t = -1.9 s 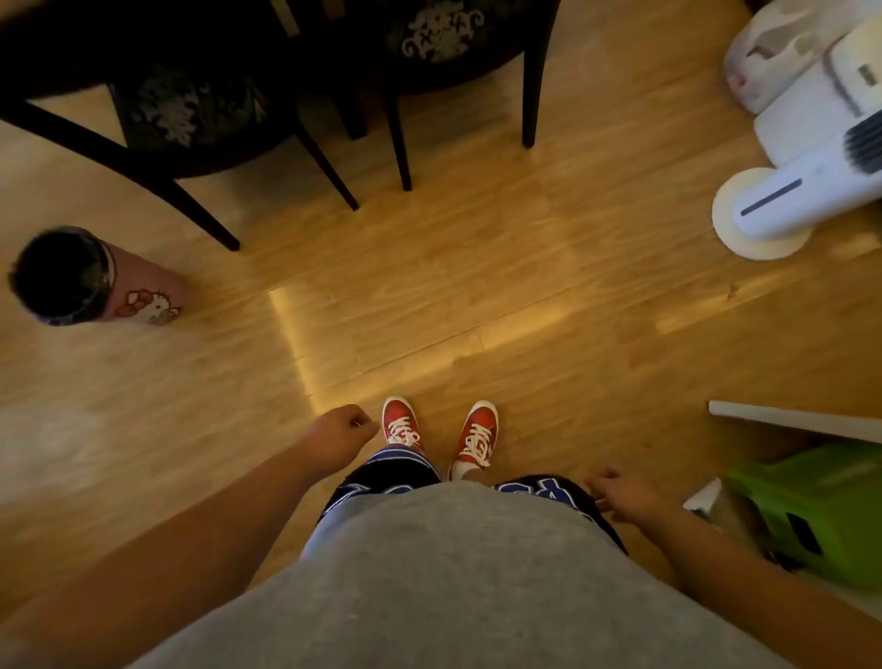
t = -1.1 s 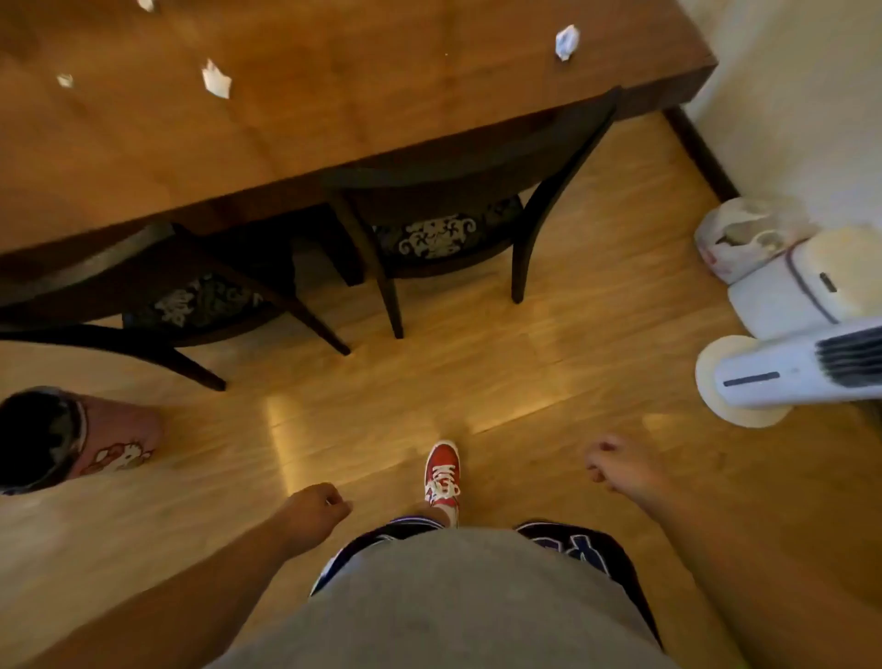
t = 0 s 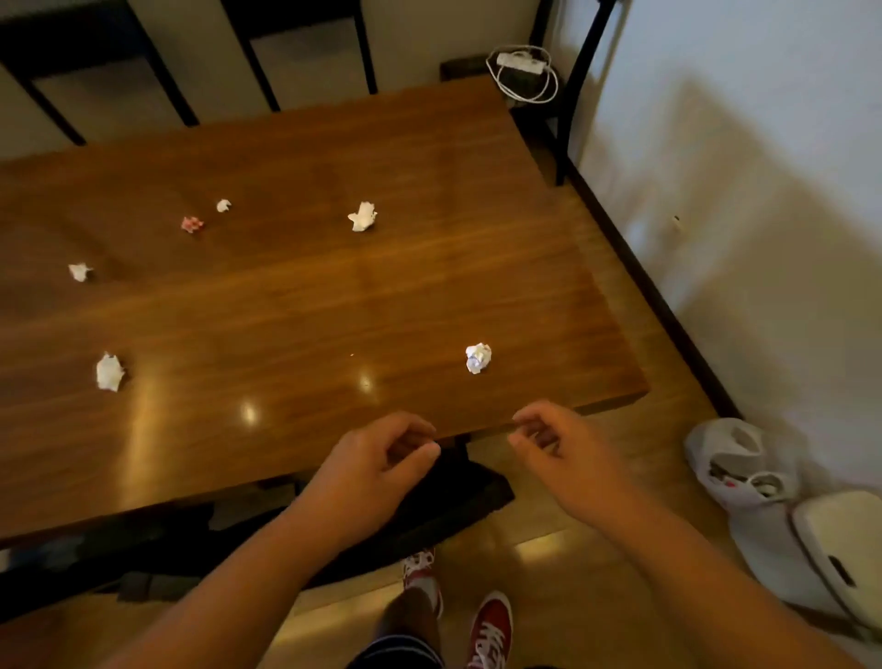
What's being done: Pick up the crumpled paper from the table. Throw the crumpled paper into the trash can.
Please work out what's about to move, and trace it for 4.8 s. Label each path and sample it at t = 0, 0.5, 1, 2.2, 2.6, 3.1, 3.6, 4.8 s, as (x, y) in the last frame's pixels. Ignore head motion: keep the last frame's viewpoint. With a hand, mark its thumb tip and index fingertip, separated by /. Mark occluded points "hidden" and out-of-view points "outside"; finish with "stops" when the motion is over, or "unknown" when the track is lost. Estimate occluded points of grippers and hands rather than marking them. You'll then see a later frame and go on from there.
crumpled white paper ball with bluish marks: (477, 357) (477, 357) (474, 326) (451, 417) (479, 605) outside outside outside
crumpled off-white paper ball: (362, 217) (362, 217) (368, 217) (311, 456) outside outside outside hidden
left hand: (435, 450)/(444, 432) (369, 305)/(368, 294) (376, 222)/(366, 200) (316, 414)/(329, 429) outside outside outside unknown
right hand: (509, 438)/(507, 422) (449, 338)/(467, 315) (449, 304)/(470, 306) (435, 386)/(416, 409) (442, 591)/(441, 617) outside outside outside

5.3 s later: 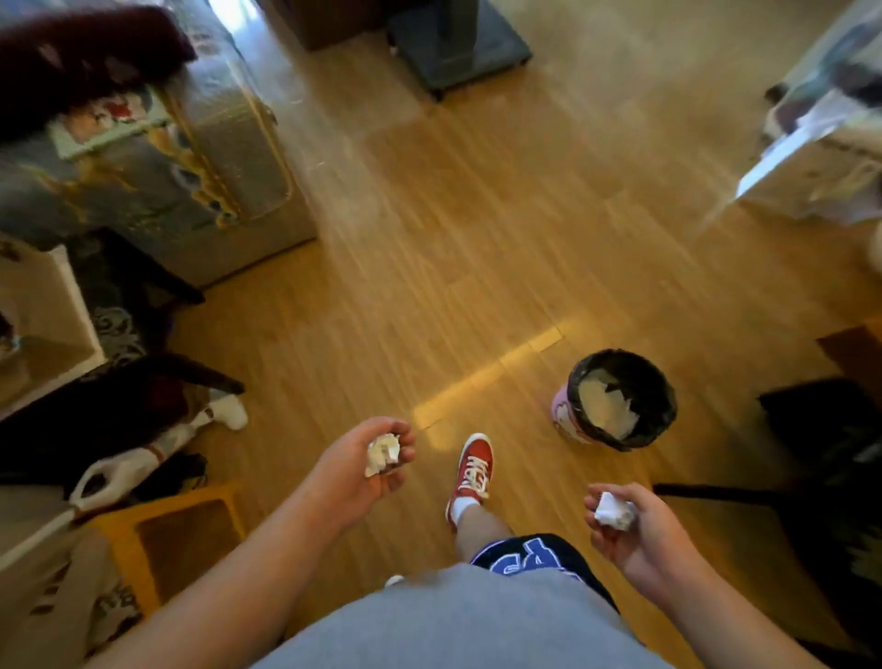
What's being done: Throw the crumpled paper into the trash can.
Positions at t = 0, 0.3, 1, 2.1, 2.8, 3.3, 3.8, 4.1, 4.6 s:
crumpled white paper ball with bluish marks: (615, 512) (620, 377) (614, 175) outside outside outside hidden hidden hidden
crumpled off-white paper ball: (383, 454) (423, 317) (461, 109) (773, 37) outside outside outside outside hidden
left hand: (398, 425)/(406, 429) (441, 296)/(445, 301) (476, 100)/(481, 102) (789, 43)/(793, 42) outside outside outside outside outside
right hand: (600, 489)/(585, 489) (610, 360)/(595, 363) (611, 169)/(600, 165) outside outside outside outside outside outside

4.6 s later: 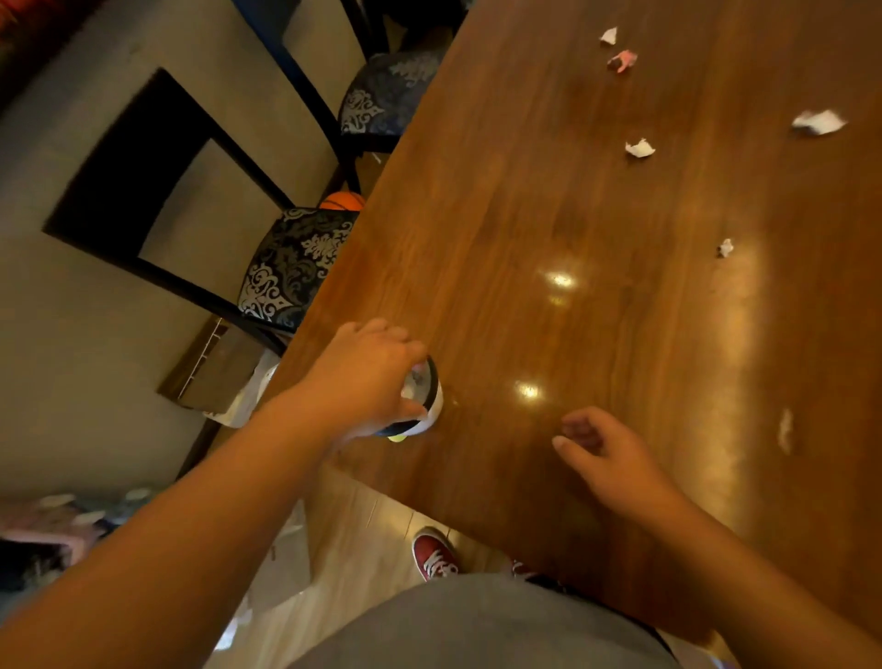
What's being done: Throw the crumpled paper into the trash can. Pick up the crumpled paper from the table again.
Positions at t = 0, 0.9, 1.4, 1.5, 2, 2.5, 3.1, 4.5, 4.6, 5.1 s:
left hand: (432, 408)/(424, 364) (375, 595)/(363, 603) outside outside outside outside outside outside outside outside
right hand: (553, 439)/(558, 424) outside outside outside outside outside outside outside outside outside

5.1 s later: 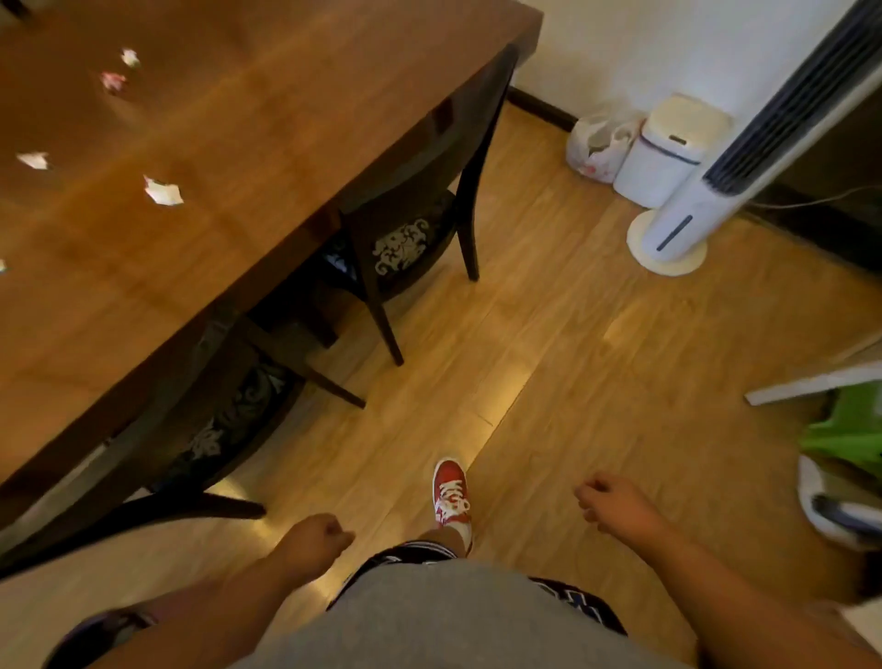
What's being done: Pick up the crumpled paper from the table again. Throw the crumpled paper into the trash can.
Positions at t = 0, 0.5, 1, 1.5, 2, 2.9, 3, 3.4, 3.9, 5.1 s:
large crumpled white paper: (164, 192) (164, 192) (164, 192) (164, 192) (149, 178) (117, 149) (127, 149) (230, 184) (410, 389) outside
small crumpled white paper: (130, 58) (130, 58) (130, 58) (130, 58) (130, 58) (172, 105) (198, 115) (302, 117) (416, 261) outside
left hand: (353, 534)/(340, 550) (407, 323)/(402, 334) (358, 141)/(361, 139) (180, 159)/(132, 155) (162, 176)/(166, 189) (83, 136)/(103, 133) (95, 137)/(117, 133) (190, 169)/(216, 162) (358, 387)/(377, 374) outside
right hand: (576, 492)/(580, 502) (604, 353)/(608, 365) (439, 94)/(433, 92) (216, 71)/(216, 76) (140, 55)/(140, 47) (173, 106)/(165, 102) (196, 113)/(187, 116) (279, 100)/(274, 122) (383, 271)/(404, 289) outside

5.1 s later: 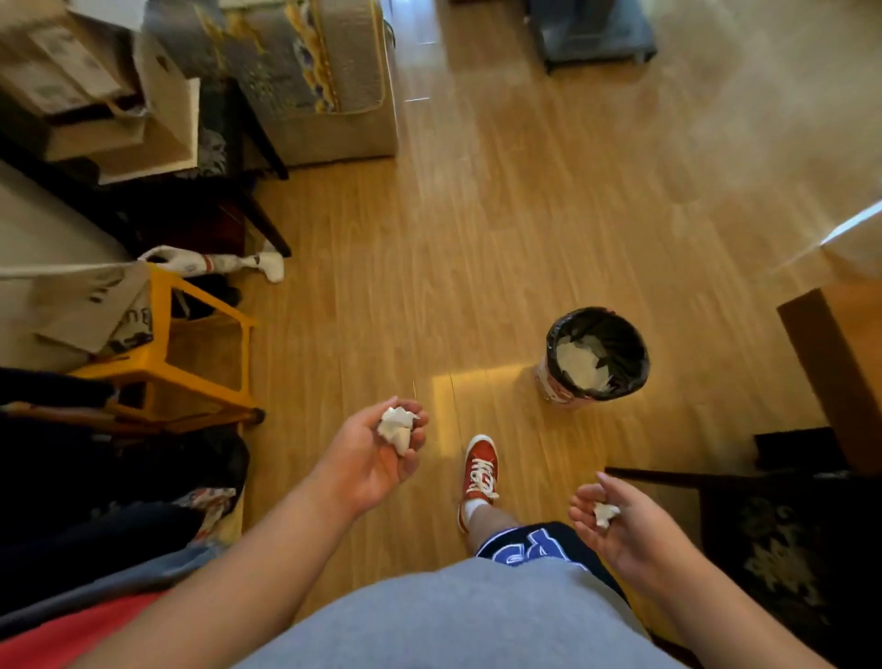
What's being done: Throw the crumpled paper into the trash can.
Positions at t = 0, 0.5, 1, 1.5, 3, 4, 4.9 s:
large crumpled white paper: (397, 429) (376, 261) (398, 104) (597, 17) outside outside outside
small crumpled white paper: (605, 515) (548, 258) (549, 143) (662, 166) outside outside hidden
left hand: (402, 402)/(418, 410) (372, 243)/(394, 247) (399, 92)/(414, 97) (608, 8)/(615, 13) outside outside outside
right hand: (591, 475)/(576, 495) (536, 232)/(525, 247) (548, 126)/(533, 129) (672, 155)/(654, 150) outside outside outside

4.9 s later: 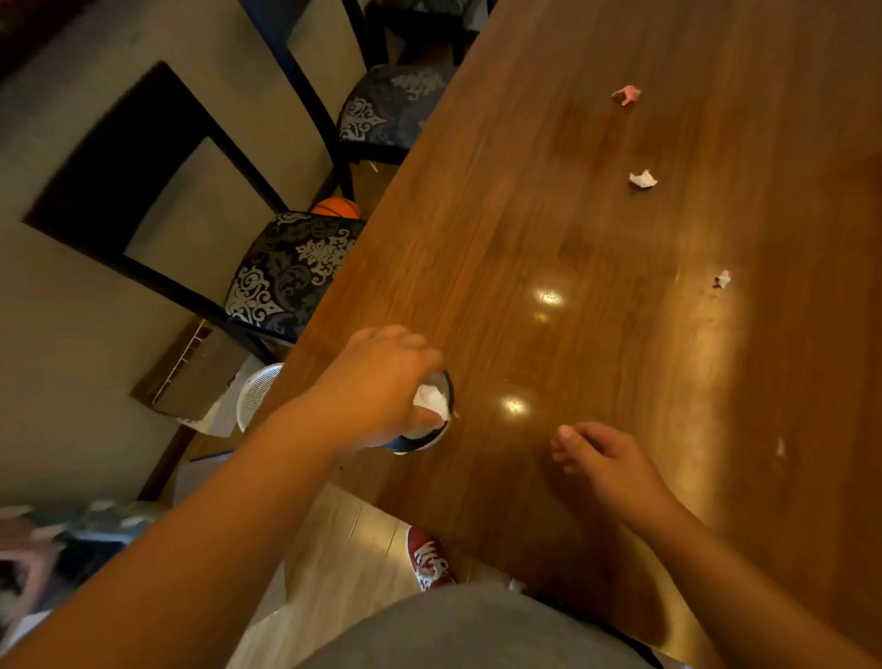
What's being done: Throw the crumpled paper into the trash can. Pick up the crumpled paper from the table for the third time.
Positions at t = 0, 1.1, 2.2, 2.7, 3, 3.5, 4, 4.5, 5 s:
left hand: (441, 415)/(438, 372) outside outside outside outside outside outside outside outside
right hand: (560, 428)/(548, 438) outside outside outside outside outside outside outside outside

